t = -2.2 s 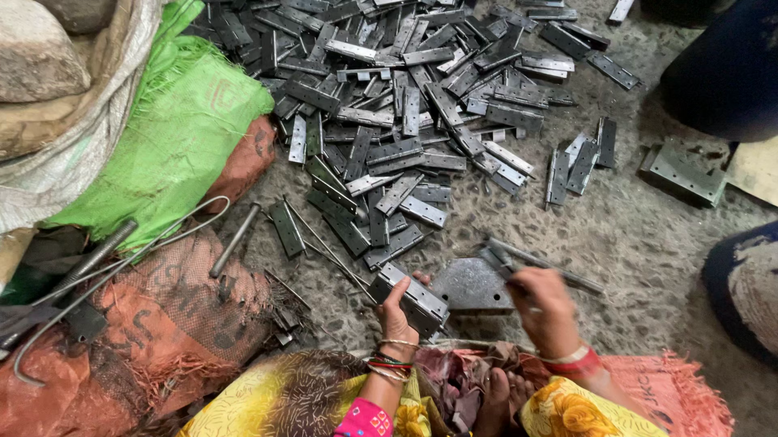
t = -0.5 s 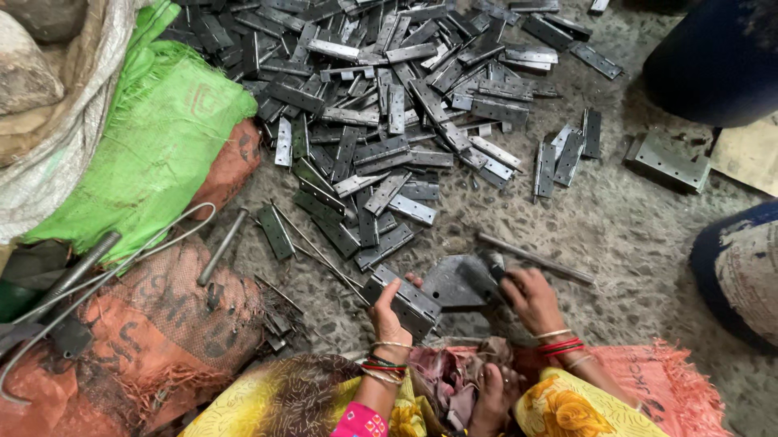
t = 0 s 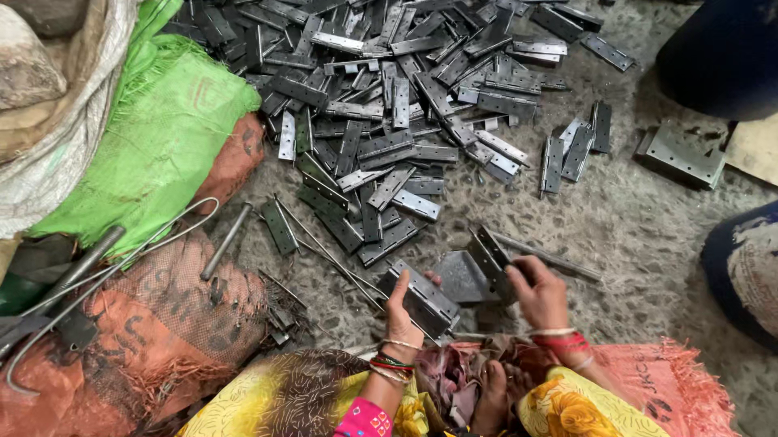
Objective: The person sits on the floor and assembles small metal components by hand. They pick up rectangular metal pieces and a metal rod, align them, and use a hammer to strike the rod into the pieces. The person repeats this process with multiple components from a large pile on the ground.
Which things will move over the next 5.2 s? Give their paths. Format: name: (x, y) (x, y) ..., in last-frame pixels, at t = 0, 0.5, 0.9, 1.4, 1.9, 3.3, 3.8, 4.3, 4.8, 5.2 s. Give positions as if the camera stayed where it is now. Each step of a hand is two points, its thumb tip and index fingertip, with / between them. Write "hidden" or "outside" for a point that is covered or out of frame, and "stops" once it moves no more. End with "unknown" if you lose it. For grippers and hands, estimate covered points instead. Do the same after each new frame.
steel striking rod: (547, 257) (547, 257) (540, 256) (569, 238) (500, 269) (535, 255) (526, 269) stops
stack of steel hinges: (418, 299) (435, 289) (482, 266) (480, 262) (473, 269) (477, 267) (464, 277) outside hidden hidden
left hand: (404, 269)/(425, 274) (449, 270)/(444, 258) (501, 273)/(479, 245) (500, 269)/(478, 242) (496, 270)/(474, 246) (494, 273)/(475, 247) (459, 261)/(469, 246) (461, 253)/(468, 230) (402, 234)/(413, 229) (333, 237)/(335, 228)
right hand: (511, 272)/(517, 265) (516, 273)/(525, 254) (560, 279)/(568, 267) (579, 271)/(569, 276) (537, 307)/(534, 294) (551, 287)/(557, 279) (497, 295)/(488, 283) outside (576, 205)/(567, 196) (408, 211)/(398, 195)

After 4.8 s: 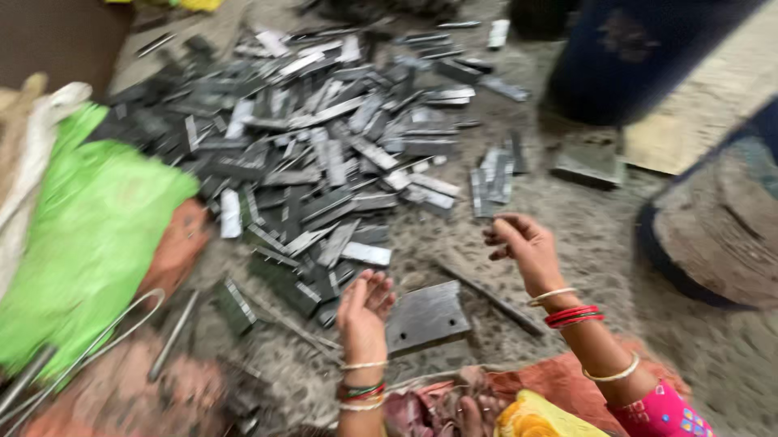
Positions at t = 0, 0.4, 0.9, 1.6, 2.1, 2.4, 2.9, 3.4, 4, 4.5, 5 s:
steel hinge: (338, 242) (338, 242) (366, 273) (410, 322) (423, 304) (415, 307) (420, 311) (413, 309) (421, 280) (411, 294) (365, 299)
left hand: (357, 283)/(367, 276) (294, 300)/(295, 291) (300, 297)/(298, 288) (309, 296)/(308, 286) (413, 292)/(412, 279) (410, 293)/(405, 282) (413, 296)/(403, 285) (411, 293)/(397, 281) (373, 279)/(371, 274) (420, 295)/(423, 296) (366, 286)/(372, 275)
right hand: (501, 223)/(493, 218) (364, 259)/(351, 247) (368, 265)/(365, 249) (436, 328)/(423, 306) (438, 295)/(431, 292) (430, 302)/(412, 291) (436, 311)/(421, 297) (429, 320)/(420, 305) (433, 304)/(425, 302) (431, 312)/(423, 321) (408, 286)/(416, 294)

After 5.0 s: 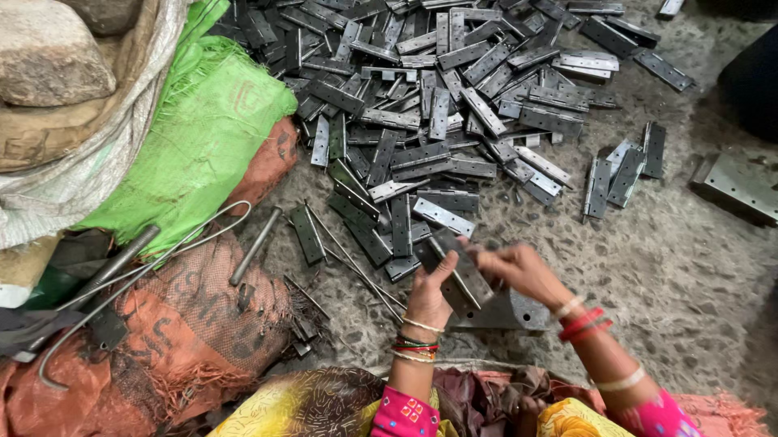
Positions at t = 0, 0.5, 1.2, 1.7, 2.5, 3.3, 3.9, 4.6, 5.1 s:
steel striking rod: (566, 303) (566, 303) (566, 303) (566, 303) (566, 303) (566, 303) (563, 289) (748, 278) (569, 275)
steel hinge: (456, 271) (428, 276) (460, 281) (454, 274) (437, 277) (429, 277) stops
steel hinge: (442, 217) (429, 220) (495, 292) (481, 284) (525, 269) (509, 273) (515, 283) stops
left hand: (451, 255)/(457, 244) (424, 255)/(428, 247) (478, 264)/(474, 276) (475, 268)/(471, 269) (437, 251)/(448, 254) (430, 252)/(433, 248) stops
right hand: (484, 264)/(488, 274) (447, 231)/(455, 222) (500, 314)/(512, 293) (502, 300)/(501, 296) (539, 285)/(531, 282) (531, 303)/(531, 276) (577, 320)/(591, 305) (588, 304)/(586, 297) (568, 305)/(588, 295)

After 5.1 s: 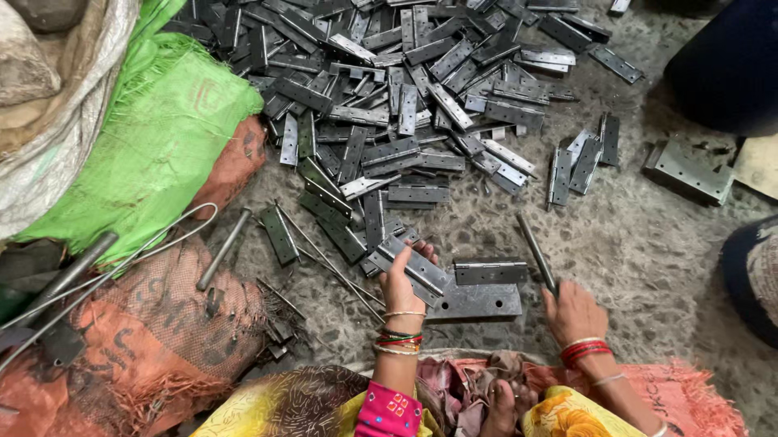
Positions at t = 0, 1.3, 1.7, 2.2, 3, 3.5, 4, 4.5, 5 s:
steel striking rod: (541, 262) (586, 275) stops
steel hinge: (491, 273) (413, 270) hidden hidden hidden hidden hidden hidden hidden
steel hinge: (418, 194) (412, 186) (409, 276) hidden hidden hidden hidden hidden hidden
steel hinge: (325, 205) (325, 205) (325, 205) (325, 205) (321, 205) (345, 208) (349, 269) hidden hidden
stack of steel hinges: hidden hidden (391, 271) (368, 279) (375, 271) (358, 275) (336, 278) (322, 280) (326, 281)
left hand: (407, 248)/(409, 243) (408, 255)/(408, 249) (391, 247)/(396, 247) (366, 256)/(361, 253) (360, 254)/(373, 247) (322, 258)/(347, 245) (315, 266)/(340, 245) (307, 264)/(310, 261) (304, 264)/(312, 257)
right hand: (543, 293)/(561, 281) (441, 195)/(437, 184) (428, 291)/(420, 281) (375, 231)/(394, 210) (344, 208)/(360, 202) (368, 210)/(370, 213) (359, 264)/(357, 250) (346, 251)/(358, 231) (368, 223)/(367, 221)

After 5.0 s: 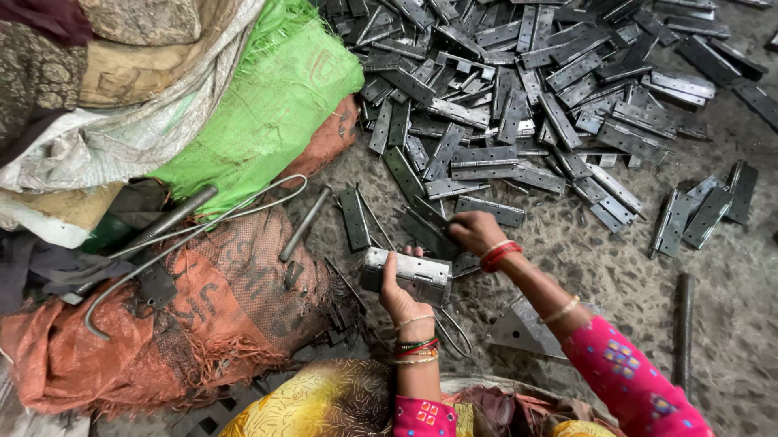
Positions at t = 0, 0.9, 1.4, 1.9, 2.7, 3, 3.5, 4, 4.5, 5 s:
steel striking rod: (683, 337) (673, 324) (731, 320) (602, 342) outside (708, 321) (669, 301) (651, 346) (701, 382) (701, 382)
stack of steel hinges: (406, 274) (572, 316) (573, 315) (577, 317) (574, 311) (576, 311) (570, 311) (552, 312) (685, 326) hidden
left hand: (390, 254)/(395, 248) (592, 326)/(570, 292) (592, 327)/(574, 295) (591, 337)/(577, 297) (591, 325)/(573, 296) (594, 325)/(576, 296) (589, 325)/(571, 295) (566, 307)/(560, 296) (560, 314)/(574, 292) (547, 278)/(555, 274)
right hand: (452, 224)/(450, 221) (647, 355)/(669, 356) (716, 348)/(702, 357) (617, 386)/(621, 358) (716, 407)/(719, 372) (687, 376)/(693, 347) (656, 340)/(647, 327) (607, 349)/(610, 327) (720, 359)/(678, 340) outside

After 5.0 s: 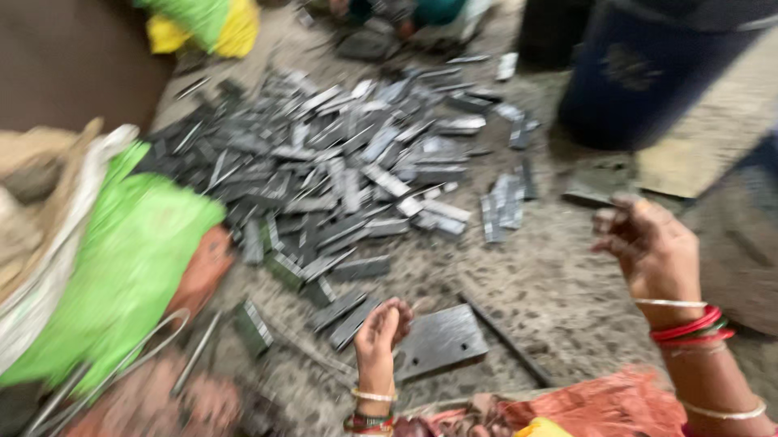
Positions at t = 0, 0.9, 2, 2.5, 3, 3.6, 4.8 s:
steel hinge: (339, 308) (339, 308) (356, 347) (400, 310) (421, 341) (422, 292) (430, 333)
steel hinge: (353, 322) hidden (328, 361) (328, 358) (350, 353) (355, 354) (379, 355)
left hand: (390, 312)/(398, 306) (324, 338)/(330, 334) (318, 345)/(328, 326) (313, 345)/(323, 327) (341, 338)/(346, 324) (346, 338)/(351, 327) (383, 342)/(384, 336)
right hand: (645, 201)/(617, 199) (338, 324)/(333, 315) (363, 345)/(356, 332) (427, 328)/(415, 302) (440, 360)/(435, 327) (447, 318)/(447, 309) (449, 346)/(451, 334)

